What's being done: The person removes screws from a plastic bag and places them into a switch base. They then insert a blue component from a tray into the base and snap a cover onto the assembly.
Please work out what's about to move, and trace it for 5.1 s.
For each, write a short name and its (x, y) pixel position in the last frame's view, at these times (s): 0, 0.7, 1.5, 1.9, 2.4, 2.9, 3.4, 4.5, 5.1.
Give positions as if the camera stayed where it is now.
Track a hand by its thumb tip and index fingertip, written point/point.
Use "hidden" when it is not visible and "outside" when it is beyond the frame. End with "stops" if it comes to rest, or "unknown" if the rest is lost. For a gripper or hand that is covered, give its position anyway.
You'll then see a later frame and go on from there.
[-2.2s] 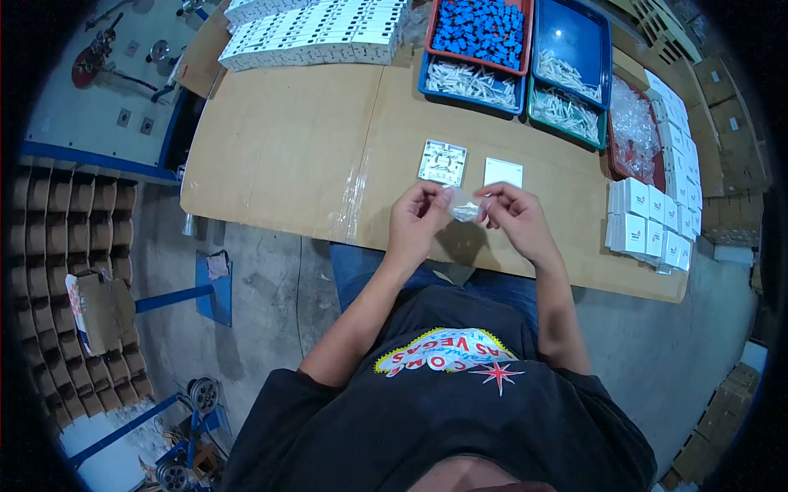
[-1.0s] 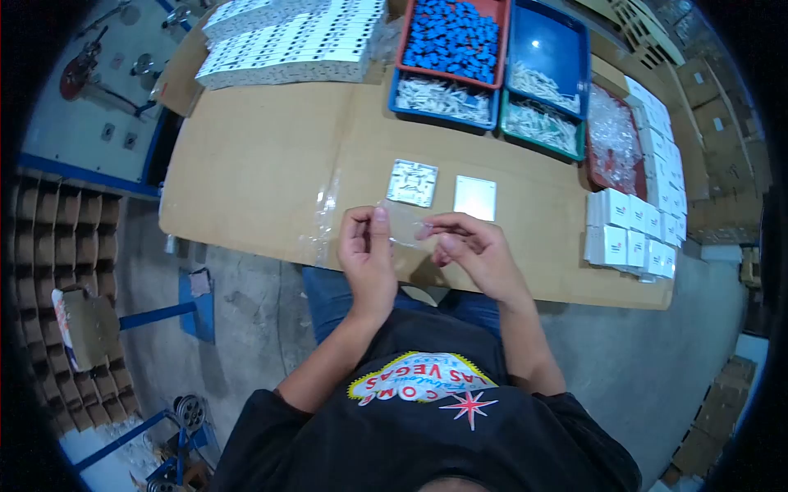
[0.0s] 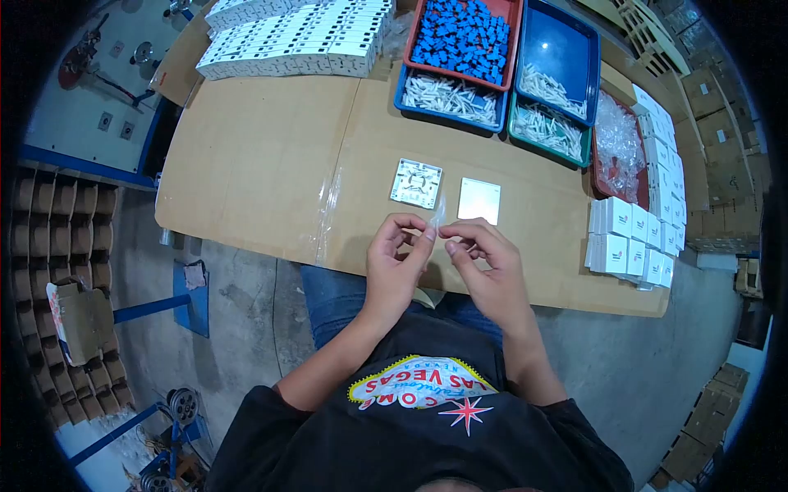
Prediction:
small clear plastic bag: (437, 220) (438, 228) (447, 221) (438, 220) (452, 235) (449, 228) (444, 234) (392, 220) (426, 229)
small metal screw: hidden hidden hidden hidden hidden hidden hidden (584, 92) (450, 206)
left hand: (429, 230)/(424, 227) (433, 238)/(433, 234) (434, 212)/(453, 205) (429, 212)/(439, 204) (451, 244)/(452, 232) (449, 232)/(441, 205) (452, 244)/(455, 215) (402, 220)/(394, 204) (414, 209)/(449, 219)
right hand: (451, 249)/(445, 234) (453, 235)/(452, 223) (465, 227)/(473, 212) (467, 223)/(466, 214) (467, 241)/(458, 232) (466, 231)/(460, 233) (468, 227)/(464, 231) (583, 84)/(584, 89) (472, 189)/(471, 186)

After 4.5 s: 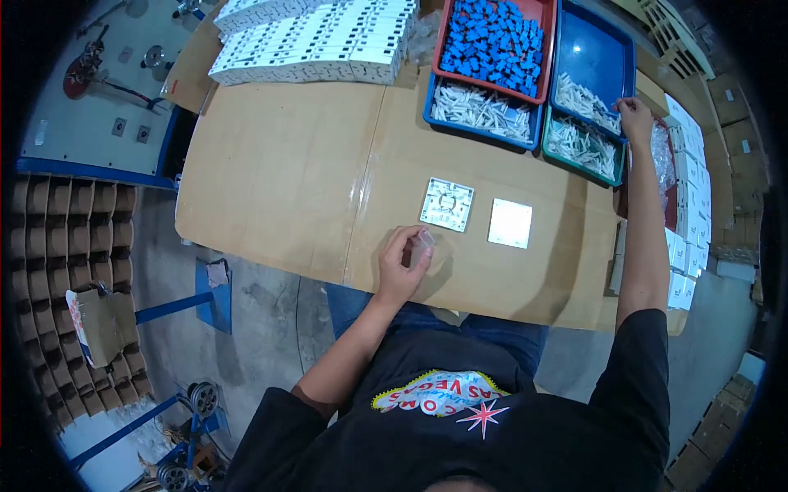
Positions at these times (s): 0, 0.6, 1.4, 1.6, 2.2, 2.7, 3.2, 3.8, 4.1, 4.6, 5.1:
small clear plastic bag: (421, 246) (459, 274) (455, 302) (452, 303) (454, 276) (435, 250) (422, 248) (451, 282) (450, 286) (448, 295) (449, 293)
small metal screw: (619, 105) (486, 261) (465, 290) (460, 289) (448, 288) (431, 267) (420, 269) hidden hidden hidden hidden
white plastic wall plug: hidden hidden hidden hidden hidden (499, 116) (499, 116) (461, 275) (464, 284) hidden hidden
left hand: (432, 247)/(424, 229) (448, 255)/(483, 262) (448, 277)/(480, 288) (449, 276)/(479, 289) (445, 258)/(476, 268) (421, 238)/(459, 238) (402, 234)/(449, 231) (439, 268)/(474, 266) (435, 271)/(473, 272) stops
right hand: (619, 96)/(619, 101) (510, 245)/(509, 241) (478, 293)/(471, 282) (461, 310)/(467, 297) (492, 267)/(469, 264) (501, 121)/(500, 114) (499, 122)/(502, 116) (477, 276)/(470, 268) (474, 280)/(465, 267) (451, 285)/(449, 287) (448, 283)/(449, 287)

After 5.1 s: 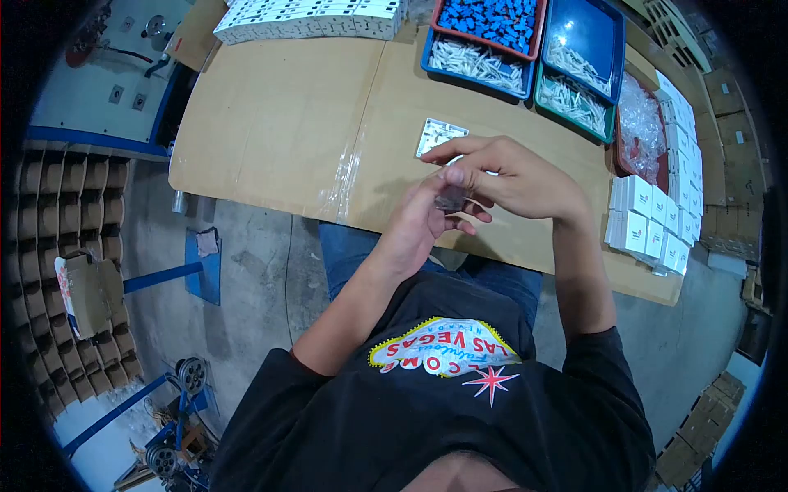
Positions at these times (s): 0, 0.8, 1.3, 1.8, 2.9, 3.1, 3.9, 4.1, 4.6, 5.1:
small clear plastic bag: (451, 194) (447, 197) (437, 196) (437, 191) (439, 182) (435, 178) (453, 180) (450, 180) (482, 200) (467, 213)
white plastic wall plug: hidden hidden (434, 212) (439, 203) (432, 198) (427, 195) (448, 195) (447, 198) (471, 219) (457, 225)
small metal screw: hidden hidden hidden hidden hidden hidden hidden (600, 99) (500, 169) (475, 201)
left hand: (437, 166)/(478, 181) (427, 161)/(466, 181) (414, 154)/(469, 184) (414, 153)/(472, 180) (425, 159)/(454, 185) (424, 156)/(463, 176) (447, 163)/(476, 168) (433, 156)/(481, 171) (472, 184)/(510, 199) (459, 186)/(496, 205)
right hand: (450, 172)/(450, 189) (447, 178)/(438, 175) (442, 170)/(434, 187) (443, 168)/(438, 188) (444, 156)/(428, 161) (483, 131)/(472, 131) (583, 104)/(582, 100) (598, 99)/(600, 94) (521, 170)/(514, 155) (494, 201)/(488, 193)

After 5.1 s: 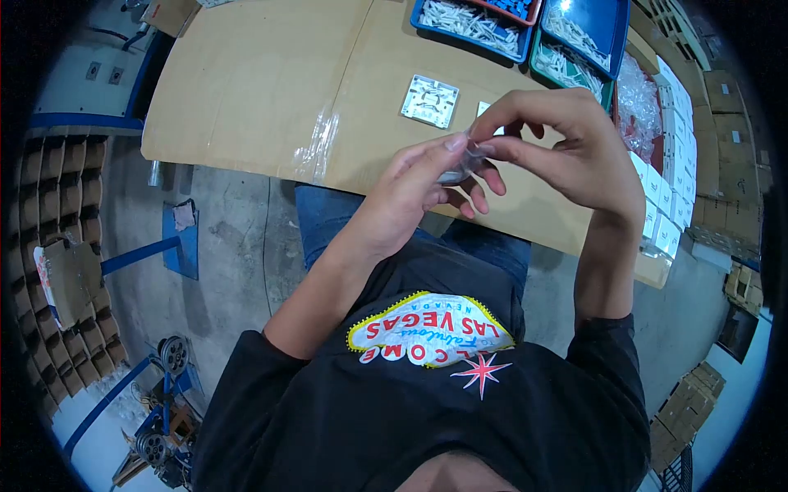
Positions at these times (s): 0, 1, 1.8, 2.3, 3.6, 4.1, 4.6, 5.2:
small clear plastic bag: (462, 165) (450, 143) (444, 123) (422, 117) (446, 152) (449, 164) (444, 137) (449, 120)
white plastic wall plug: (449, 178) (440, 164) (434, 143) (418, 141) (438, 176) (437, 165) (437, 154) (445, 136)
white plastic wall plug: hidden hidden (450, 15) (462, 50) (445, 159) (445, 173) (438, 150) (446, 132)
left hand: (454, 132)/(495, 159) (440, 119)/(487, 143) (433, 99)/(480, 122) (396, 89)/(464, 110) (418, 120)/(476, 140) (438, 126)/(478, 150) (426, 112)/(471, 131) (442, 100)/(475, 116)
right hand: (496, 150)/(489, 140) (472, 29)/(470, 22) (453, 21)/(452, 17) (473, 49)/(459, 43) (454, 122)/(450, 132) (453, 143)/(454, 153) (561, 60)/(556, 51) (568, 29)/(570, 32)

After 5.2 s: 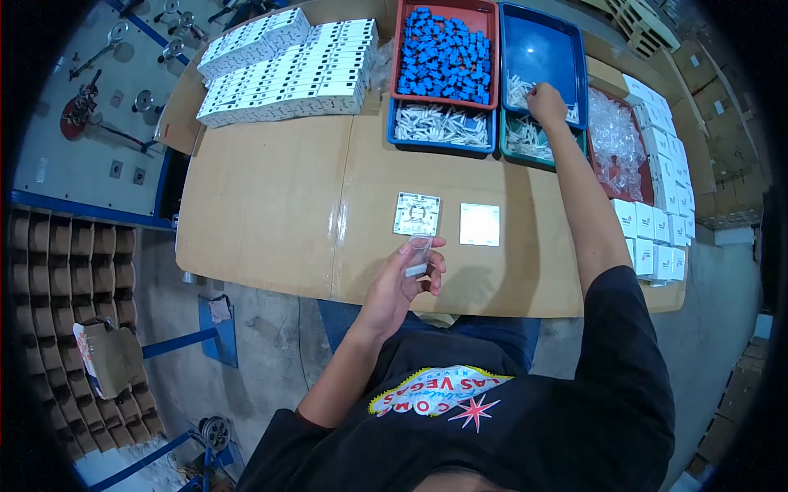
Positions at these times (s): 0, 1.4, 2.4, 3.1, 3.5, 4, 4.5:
small clear plastic bag: (417, 256) (414, 264) (412, 292) (414, 303) (420, 312) (448, 302) (445, 295)
white plastic wall plug: (416, 271) (412, 282) (406, 310) hidden hidden hidden hidden
white plastic wall plug: (416, 267) (411, 278) (405, 305) hidden hidden hidden hidden
thin white plastic strip: (529, 93) (450, 214) (410, 292) hidden hidden hidden hidden
left hand: (407, 243)/(441, 243) (388, 245)/(445, 245) (378, 275)/(438, 270) (391, 301)/(432, 292) (414, 310)/(426, 292) (434, 305)/(437, 290) (434, 295)/(436, 280)
right hand: (531, 94)/(533, 94) (475, 201)/(470, 190) (427, 271)/(428, 260) (432, 318)/(439, 301) (441, 320)/(443, 301) (468, 303)/(474, 296) (462, 293)/(467, 284)

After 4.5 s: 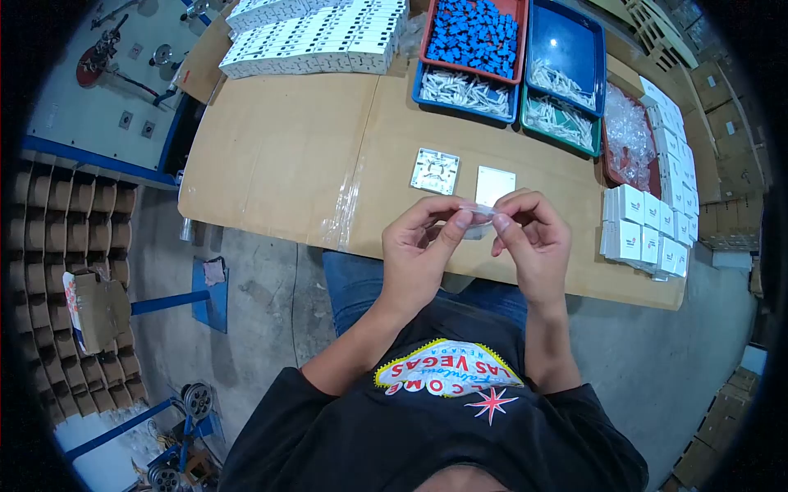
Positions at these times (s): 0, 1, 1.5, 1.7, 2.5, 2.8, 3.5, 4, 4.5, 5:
small clear plastic bag: (477, 221) (461, 220) (451, 218) (449, 219) (431, 184) (429, 169) (440, 178) (443, 174) (448, 168) (446, 166)
left hand: (466, 218)/(469, 205) (465, 218)/(464, 204) (457, 214)/(456, 202) (458, 219)/(459, 208) (432, 190)/(430, 175) (428, 170)/(426, 162) (436, 190)/(430, 179) (443, 203)/(433, 176) (446, 195)/(433, 161) (444, 193)/(430, 150)
right hand: (493, 222)/(498, 213) (479, 223)/(482, 214) (476, 220)/(478, 211) (475, 221)/(478, 213) (452, 191)/(447, 185) (450, 175)/(444, 168) (458, 184)/(457, 180) (461, 181)/(460, 177) (465, 165)/(468, 150) (492, 6)/(494, 2)

